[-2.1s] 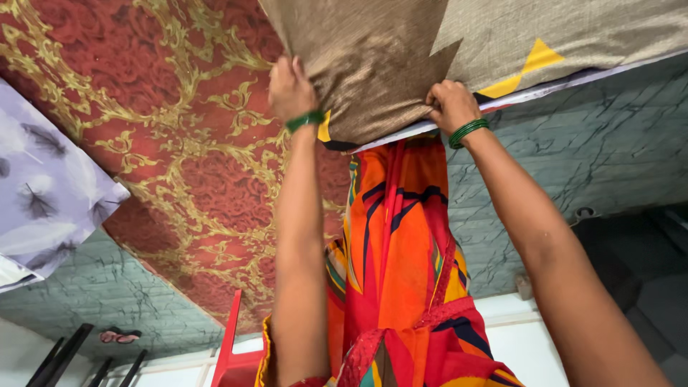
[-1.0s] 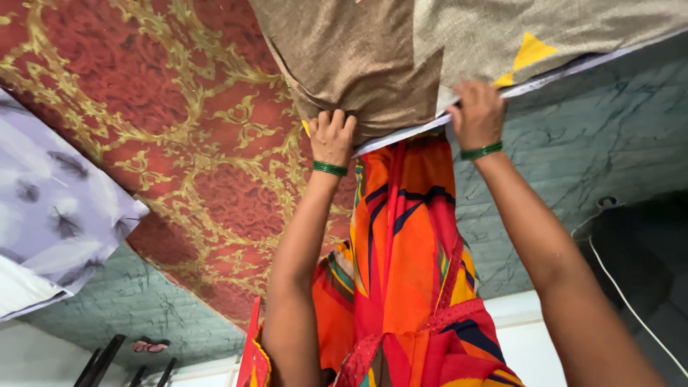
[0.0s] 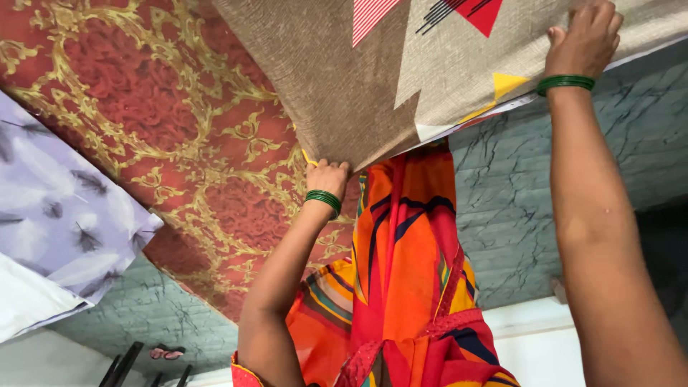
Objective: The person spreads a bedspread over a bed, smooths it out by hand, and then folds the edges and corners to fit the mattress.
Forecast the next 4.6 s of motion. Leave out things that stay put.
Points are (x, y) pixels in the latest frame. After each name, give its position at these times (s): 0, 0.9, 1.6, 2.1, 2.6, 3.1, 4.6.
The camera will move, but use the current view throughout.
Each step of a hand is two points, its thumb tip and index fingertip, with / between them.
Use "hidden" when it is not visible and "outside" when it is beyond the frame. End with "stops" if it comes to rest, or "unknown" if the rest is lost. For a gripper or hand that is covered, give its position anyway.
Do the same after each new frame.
brown bedspread with colorful geometric pattern: (414, 59) (411, 64) outside outside outside outside outside
left hand: (340, 172)/(342, 171) (377, 67)/(344, 28) outside outside outside outside outside
right hand: (558, 31)/(577, 19) (444, 47)/(499, 21) (451, 38)/(503, 19) (453, 35)/(505, 15) outside outside outside

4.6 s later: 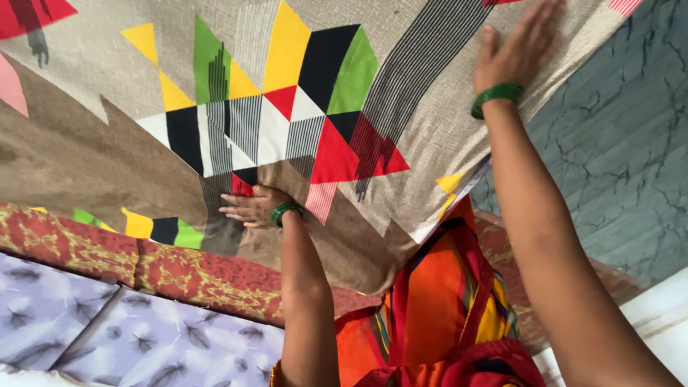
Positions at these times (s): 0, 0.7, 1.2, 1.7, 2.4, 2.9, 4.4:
brown bedspread with colorful geometric pattern: (290, 118) (292, 94) (295, 60) (259, 36) (251, 36) (262, 62) (257, 123)
left hand: (252, 185)/(222, 196) (374, 6)/outside outside outside outside outside (335, 122)/(317, 84)
right hand: (482, 30)/(540, 0) (503, 33)/(566, 8) (505, 35)/(567, 7) outside outside (498, 59)/(556, 42) (491, 73)/(493, 79)

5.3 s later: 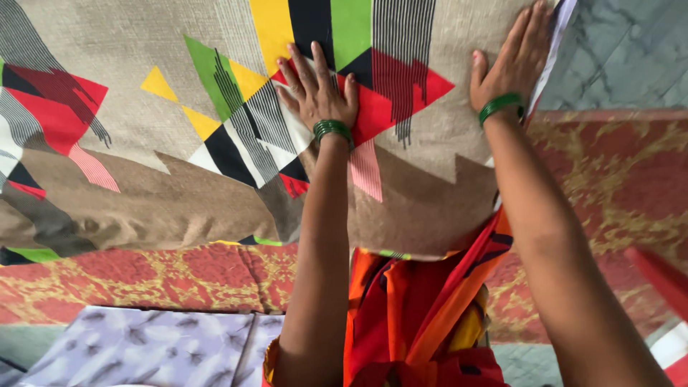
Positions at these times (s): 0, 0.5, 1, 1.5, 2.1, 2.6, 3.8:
brown bedspread with colorful geometric pattern: (263, 118) (262, 153) (289, 172) (299, 206) (286, 221) (288, 214) (275, 197)
left hand: (352, 75)/(314, 42) (397, 160)/(385, 124) (399, 157)/(385, 120) (411, 203)/(401, 171) (405, 256)/(398, 232) (410, 250)/(408, 237) (344, 237)/(338, 235)

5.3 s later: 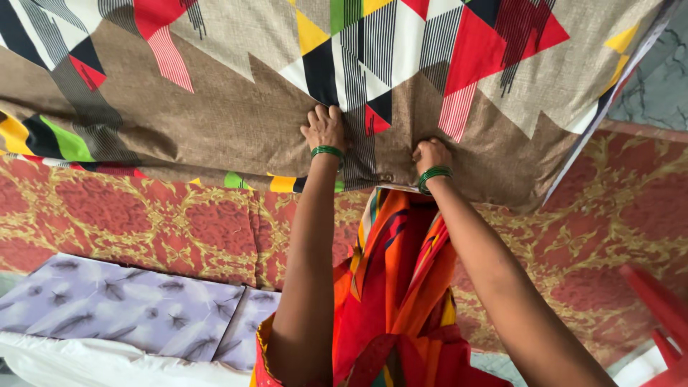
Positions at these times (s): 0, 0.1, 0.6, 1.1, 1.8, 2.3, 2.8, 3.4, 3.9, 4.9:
brown bedspread with colorful geometric pattern: (323, 86) (322, 87) (309, 80) (277, 84) (251, 123) (237, 125) (235, 135) (231, 133) (207, 121) (225, 125)
left hand: (349, 143)/(333, 111) (349, 144)/(333, 111) (349, 144)/(334, 110) (352, 143)/(336, 112) (287, 160)/(282, 145) (268, 168)/(265, 158) (267, 177)/(264, 173) (252, 123)/(266, 132) (211, 119)/(229, 121) (222, 140)/(190, 98)
right hand: (420, 156)/(417, 155) (420, 156)/(417, 155) (422, 156)/(417, 156) (425, 155)/(422, 154) (394, 166)/(397, 159) (327, 168)/(327, 169) (317, 194)/(314, 188) (297, 195)/(296, 183) (300, 169)/(308, 146) (271, 150)/(274, 137)

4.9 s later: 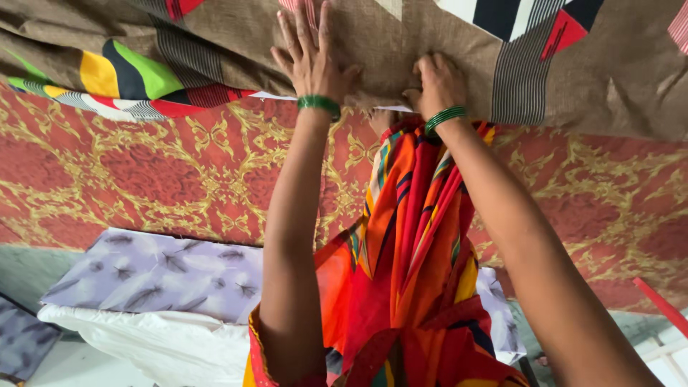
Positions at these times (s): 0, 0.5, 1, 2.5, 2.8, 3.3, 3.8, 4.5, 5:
brown bedspread with colorful geometric pattern: (360, 54) (344, 21) outside outside outside (242, 17) (195, 13) (183, 27) (176, 31)
left hand: (357, 75)/(324, 14) (322, 61)/(325, 9) (319, 59)/(327, 13) (359, 91)/(325, 15) (358, 87)/(327, 13) (354, 93)/(325, 13) (229, 89)/(230, 83) (225, 121)/(220, 103) (167, 104)/(151, 85)
right hand: (409, 87)/(419, 68) (415, 78)/(420, 62) (412, 79)/(421, 62) (423, 73)/(424, 62) (426, 68)/(426, 62) (417, 78)/(416, 74) (308, 91)/(311, 85) (288, 112)/(282, 106) (244, 122)/(250, 114)

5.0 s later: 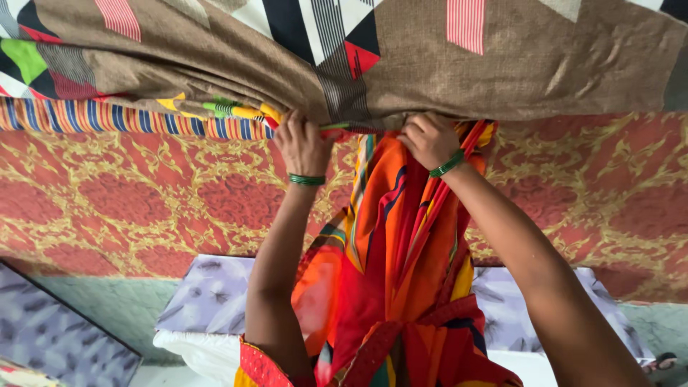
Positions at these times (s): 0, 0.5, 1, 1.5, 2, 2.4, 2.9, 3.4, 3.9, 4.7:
brown bedspread with colorful geometric pattern: (344, 59) (328, 57) (319, 69) (324, 75) (316, 69) (316, 72) (324, 62) (307, 38) (315, 40) (251, 55)
left hand: (328, 128)/(318, 113) (331, 105)/(321, 88) (328, 158)/(334, 154) (315, 125)/(316, 129) (297, 104)/(298, 106) (313, 118)/(303, 102) (334, 86)/(308, 31) (339, 98)/(303, 34) stops
right hand: (401, 136)/(408, 129) (396, 104)/(403, 77) (409, 109)/(409, 104) (381, 141)/(389, 137) (374, 97)/(383, 81) (383, 139)/(391, 122) (422, 83)/(455, 23) (417, 96)/(452, 33) (418, 97)/(451, 32) (403, 75)/(416, 41)

